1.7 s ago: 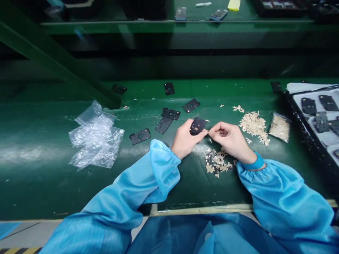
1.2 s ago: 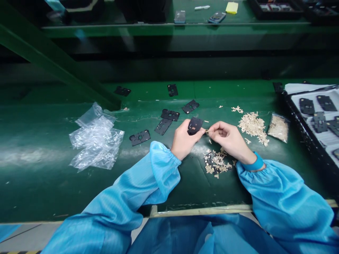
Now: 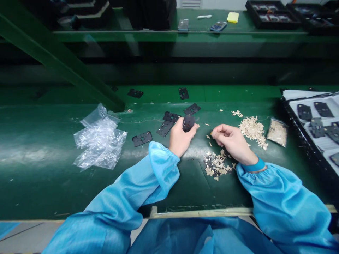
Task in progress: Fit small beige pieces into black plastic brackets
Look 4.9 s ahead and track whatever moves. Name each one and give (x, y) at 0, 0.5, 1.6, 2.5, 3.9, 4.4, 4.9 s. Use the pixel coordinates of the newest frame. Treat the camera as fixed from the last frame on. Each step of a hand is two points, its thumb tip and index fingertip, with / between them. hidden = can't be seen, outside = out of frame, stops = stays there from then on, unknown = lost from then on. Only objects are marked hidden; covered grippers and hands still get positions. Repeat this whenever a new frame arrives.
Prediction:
black plastic bracket: (189, 123) (199, 129) (195, 128) (194, 128) (203, 131) stops
left hand: (199, 126)/(193, 127) (208, 135)/(204, 133) (210, 136)/(199, 127) (209, 137)/(197, 125) (205, 133)/(205, 129) stops
right hand: (211, 135)/(212, 136) (208, 136)/(211, 138) (218, 127)/(219, 128) (209, 138)/(211, 144) (212, 142)/(213, 142) stops

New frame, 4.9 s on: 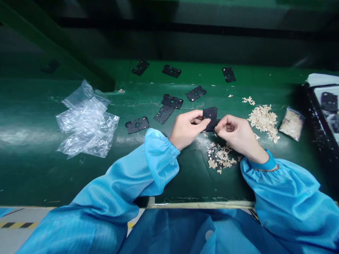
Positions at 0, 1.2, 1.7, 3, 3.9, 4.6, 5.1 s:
left hand: (211, 120)/(212, 117) (215, 122)/(212, 117) (214, 120)/(212, 114) (211, 114)/(200, 111) (212, 115)/(199, 113) (210, 114)/(200, 114) (213, 118)/(204, 116)
right hand: (216, 131)/(218, 131) (216, 135)/(221, 135) (219, 124)/(219, 131) (221, 121)/(224, 127) (220, 121)/(223, 129) (215, 126)/(220, 133) (223, 122)/(223, 126)

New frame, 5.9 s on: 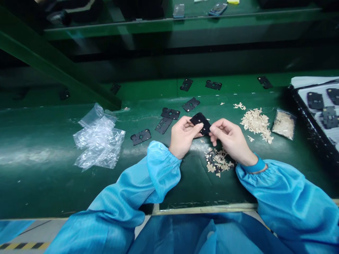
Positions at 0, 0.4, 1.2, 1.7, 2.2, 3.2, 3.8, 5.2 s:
black plastic bracket: (201, 124) (198, 123) (217, 125) (243, 77) (277, 87) stops
black plastic bracket: (186, 85) (186, 85) (186, 85) (186, 85) (197, 83) (197, 128) stops
small beige piece: hidden hidden hidden hidden hidden hidden (215, 148) (210, 135)
left hand: (205, 124)/(196, 124) (205, 123)/(196, 124) (206, 125)/(196, 125) (202, 120)/(204, 122) (204, 122)/(204, 124) (203, 122)/(195, 119) (202, 122)/(200, 119) (210, 131)/(203, 125)
right hand: (210, 127)/(212, 131) (212, 126)/(213, 131) (213, 130)/(214, 134) (231, 103)/(229, 105) (200, 88)/(201, 84) (211, 153)/(209, 148) (215, 147)/(217, 148) (210, 136)/(212, 136)

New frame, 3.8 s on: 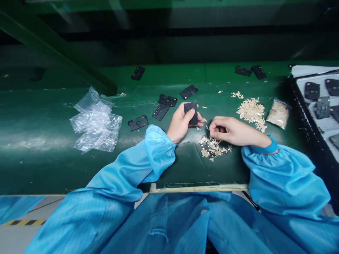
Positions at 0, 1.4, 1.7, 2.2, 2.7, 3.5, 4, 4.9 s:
small beige piece: (210, 135) (205, 122) (205, 119) (207, 118) (206, 119) (204, 119) (206, 120) (207, 123)
left hand: (197, 108)/(196, 107) (206, 119)/(199, 113) (205, 119)/(198, 113) (201, 114)/(195, 109) (205, 120)/(201, 111) (203, 120)/(199, 111) (203, 120)/(198, 107) (206, 125)/(198, 106)
right hand: (209, 134)/(212, 135) (205, 123)/(207, 123) (205, 121)/(208, 122) (209, 121)/(210, 120) (208, 122)/(209, 121) (207, 122)/(205, 123) (221, 109)/(221, 112) (207, 124)/(211, 127)

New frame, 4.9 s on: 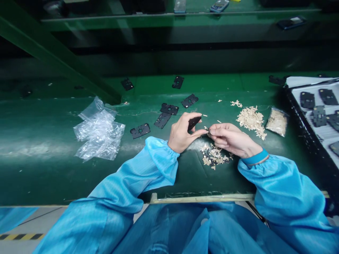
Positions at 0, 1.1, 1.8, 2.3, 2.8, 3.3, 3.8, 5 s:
black plastic bracket: (194, 123) (204, 121) (205, 120) (204, 120) (203, 121) (200, 119) stops
left hand: (208, 133)/(199, 115) (202, 122)/(201, 121) (203, 122)/(202, 120) (204, 121)/(201, 121) (204, 121)/(202, 122) (202, 118)/(199, 119) (201, 117)/(199, 120) (201, 118)/(199, 123)
right hand: (208, 132)/(212, 135) (208, 135)/(208, 134) (207, 133)/(207, 132) (207, 132)/(208, 131) (206, 132)/(208, 133) (208, 124)/(210, 126) (205, 127)/(208, 128) (204, 130)/(207, 129)

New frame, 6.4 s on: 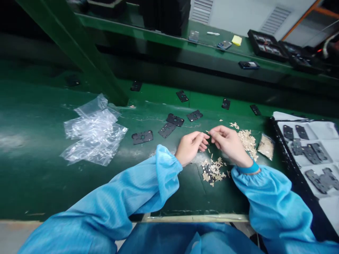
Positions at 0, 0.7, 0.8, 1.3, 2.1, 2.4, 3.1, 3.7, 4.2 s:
black plastic bracket: (182, 96) (195, 96) (202, 115) (216, 139) (210, 133) (206, 133) (213, 142) (212, 136) (208, 136)
small beige piece: hidden hidden hidden hidden hidden hidden (215, 153) (212, 145) (211, 143)
left hand: (208, 132)/(209, 139) (201, 127)/(202, 131) (202, 128)/(198, 126) (209, 136)/(204, 132) (210, 134)/(205, 135) (209, 134)/(205, 133) (212, 152)/(208, 148) (214, 146)/(207, 143) (207, 142)/(204, 134)
right hand: (210, 131)/(210, 135) (202, 100)/(199, 102) (209, 115)/(206, 116) (221, 148)/(223, 147) (223, 145)/(226, 150) (218, 152)/(215, 153) (214, 154)/(216, 154) (213, 149)/(214, 151) (212, 145)/(214, 147)

